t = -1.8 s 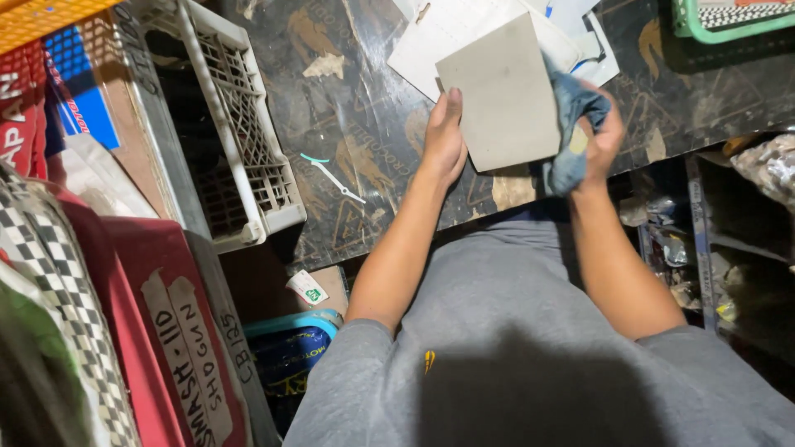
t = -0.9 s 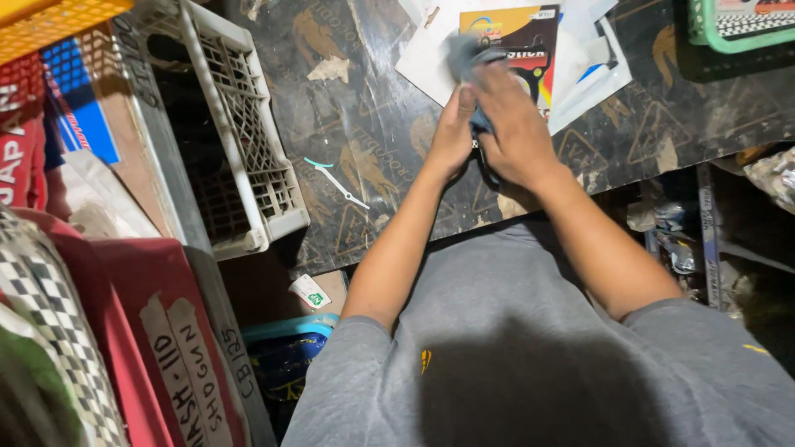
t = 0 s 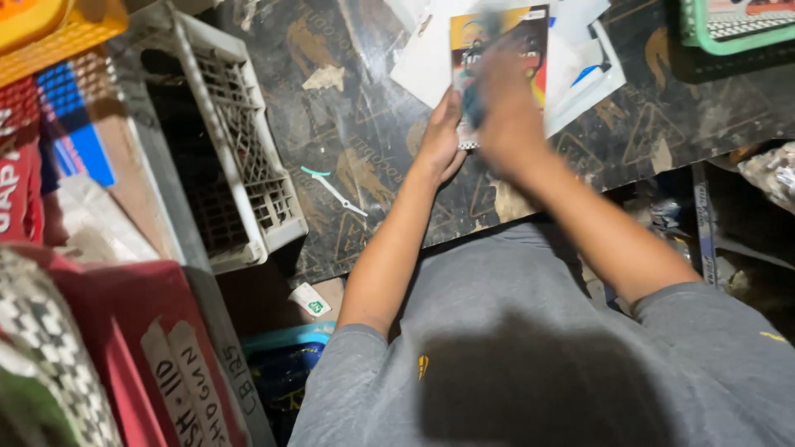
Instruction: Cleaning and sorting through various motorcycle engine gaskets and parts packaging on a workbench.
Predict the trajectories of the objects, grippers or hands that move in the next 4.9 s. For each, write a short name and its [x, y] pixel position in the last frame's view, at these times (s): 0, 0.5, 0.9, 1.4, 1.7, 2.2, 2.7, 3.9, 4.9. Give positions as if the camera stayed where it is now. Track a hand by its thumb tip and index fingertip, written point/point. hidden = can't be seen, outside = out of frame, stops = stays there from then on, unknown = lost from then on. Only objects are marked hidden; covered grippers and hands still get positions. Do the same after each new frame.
blue-grey cloth rag: [478, 68] [474, 99] [498, 148] [560, 169] [560, 169] [539, 162] [541, 91] [487, 94] [522, 73]
Anti-Stick pack with black ring gasket: [499, 75] [497, 63] [458, 29] [631, 29] [660, 23] [713, 13] [772, 1] stops
white-backed Anti-Stick pack with price sticker: [429, 60] [429, 60] [429, 60] [429, 60] [429, 60] [429, 60] [429, 60] [507, 70] [498, 91]
left hand: [452, 94]/[471, 75] [449, 97]/[456, 73] [428, 69]/[431, 53] [589, 70]/[599, 86] [625, 72]/[635, 69] [534, 80]/[539, 72] [455, 104]/[420, 70] [465, 101]/[461, 85] [462, 109]/[461, 93]
right hand: [485, 100]/[472, 68] [482, 156]/[468, 110] [507, 152]/[503, 113] [651, 95]/[636, 88] [767, 71]/[768, 40] [545, 135]/[539, 108] [553, 86]/[559, 77] [481, 143]/[490, 97] [516, 53]/[515, 31]

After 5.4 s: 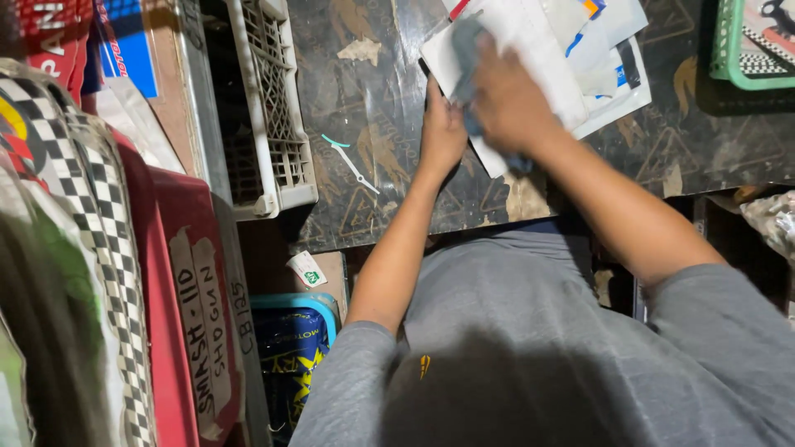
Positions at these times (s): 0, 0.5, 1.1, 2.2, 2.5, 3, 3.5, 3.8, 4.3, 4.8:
blue-grey cloth rag: [476, 77] [514, 62] [473, 101] [481, 99] [537, 60] [558, 74] [527, 99] [518, 105] [509, 112] [497, 112]
white-backed Anti-Stick pack with price sticker: [503, 77] [495, 81] [509, 71] [514, 68] [512, 67] [507, 65] [494, 69] [488, 58] stops
left hand: [455, 111]/[435, 69] [459, 101]/[440, 67] [452, 122]/[438, 66] [460, 118]/[449, 63] [465, 100]/[450, 65] [471, 93]/[450, 62] [478, 104]/[451, 64] [487, 104]/[447, 56] stops
right hand: [479, 106]/[484, 92] [517, 57]/[501, 49] [472, 130]/[468, 91] [484, 134]/[484, 90] [522, 94]/[549, 34] [560, 83]/[574, 50] [547, 101]/[539, 75] [538, 113]/[527, 88] [527, 115]/[516, 101] [512, 119]/[502, 106]

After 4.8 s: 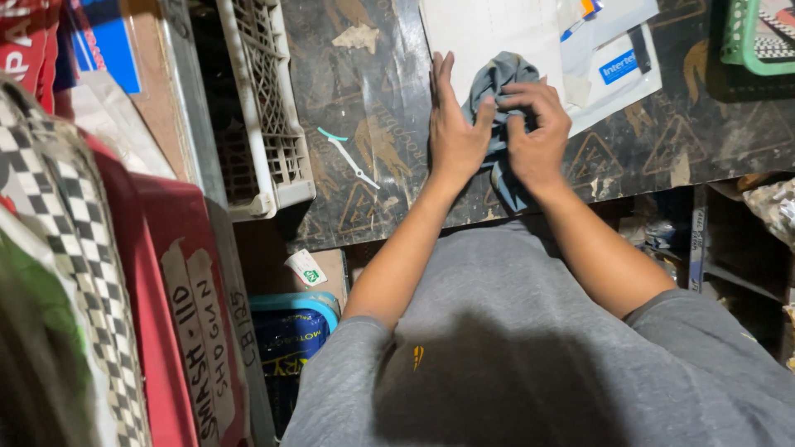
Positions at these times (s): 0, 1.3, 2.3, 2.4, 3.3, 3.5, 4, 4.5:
blue-grey cloth rag: [499, 112] [502, 120] [523, 189] [519, 202] [585, 61] [587, 62] [644, 122] [484, 41]
white-backed Anti-Stick pack with price sticker: [491, 50] [467, 55] [486, 94] [497, 89] [489, 74] [490, 75] [509, 78] [505, 74]
left hand: [490, 101]/[448, 57] [437, 76]/[415, 49] [421, 72]/[449, 83] [441, 76]/[451, 56] [468, 103]/[433, 45] [466, 103]/[448, 57] [480, 137]/[443, 51] [478, 149]/[442, 52]
right hand: [515, 119]/[505, 107] [541, 102]/[534, 73] [521, 105]/[518, 84] [508, 104]/[505, 82] [587, 46]/[630, 14] [600, 44]/[682, 21] [753, 83]/[691, 60] [488, 90]/[478, 43]

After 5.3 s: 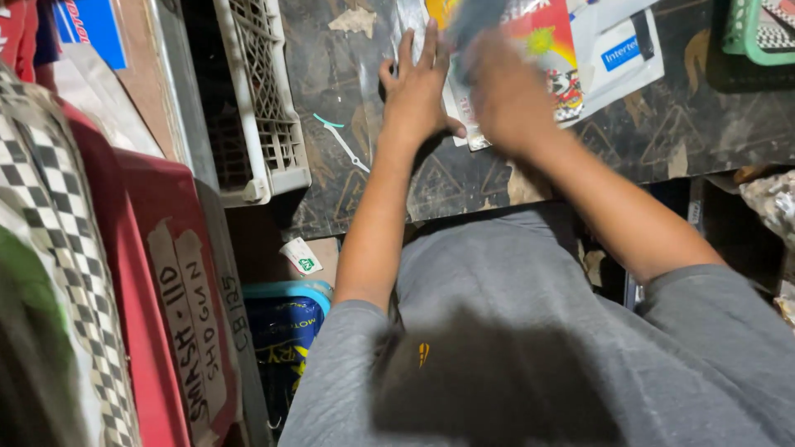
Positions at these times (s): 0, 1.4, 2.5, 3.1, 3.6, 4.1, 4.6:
blue-grey cloth rag: [475, 27] [645, 71] stops
white-backed Anti-Stick pack with price sticker: [515, 56] [518, 69] outside outside outside outside outside
left hand: [455, 138]/[445, 39] [473, 123]/[453, 49] outside outside outside outside outside
right hand: [480, 88]/[474, 47] [592, 97]/[599, 82] outside outside outside outside outside

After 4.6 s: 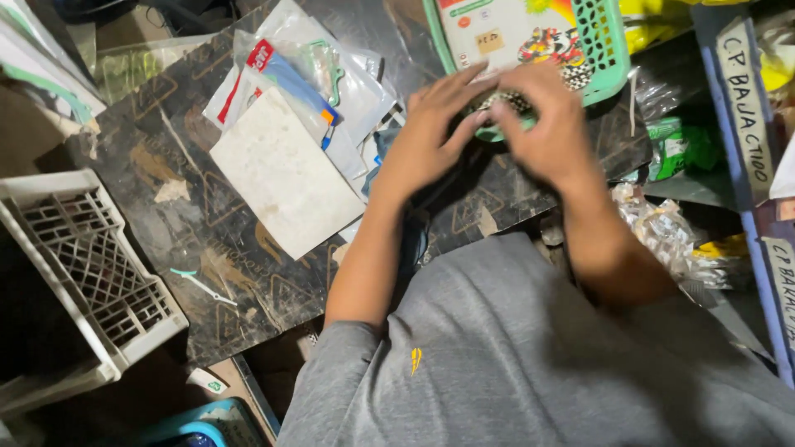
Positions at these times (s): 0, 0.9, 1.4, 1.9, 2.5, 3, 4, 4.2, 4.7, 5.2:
blue-grey cloth rag: [379, 180] [331, 163] [278, 168] [302, 163] [333, 158] [351, 167] [361, 189] [401, 150] [400, 116] [414, 96]
Anti-Stick pack with grey head gasket: [286, 171] [264, 192] [252, 208] [241, 211] [228, 213] [235, 209] [296, 180] [323, 178] [350, 168] [359, 164]
left hand: [482, 117]/[488, 82] [255, 239]/[194, 195] [260, 246]/[167, 207] [268, 243]/[189, 197] [269, 259]/[191, 193] [268, 239]/[197, 190] [285, 188]/[268, 158] [311, 192]/[288, 172] [334, 187]/[288, 153] [350, 198]/[299, 147]
right hand: [494, 112]/[494, 91] [278, 217]/[245, 192] [226, 232]/[188, 212] unknown

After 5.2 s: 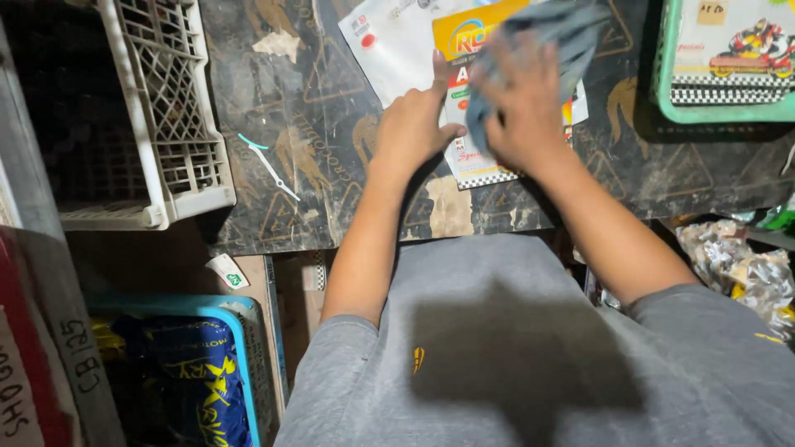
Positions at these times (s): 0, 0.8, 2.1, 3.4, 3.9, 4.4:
blue-grey cloth rag: [540, 56] [541, 56] [550, 125] [552, 130] [508, 110] [498, 119]
Anti-Stick pack with grey head gasket: [499, 93] [496, 93] [477, 55] [745, 47] stops
white plastic pouch with red dot: [391, 47] [391, 47] [391, 47] [391, 47] [411, 46] [422, 48]
left hand: [455, 131]/[434, 51] [443, 126]/[428, 68] [437, 71]/[424, 53] [512, 74]/[520, 58] [394, 80]/[341, 39] [409, 77]/[365, 33]
right hand: [500, 104]/[476, 59] [511, 87]/[512, 16] [552, 151]/[543, 102] [545, 152]/[547, 109] [536, 101]/[527, 51] [521, 115]/[508, 73]

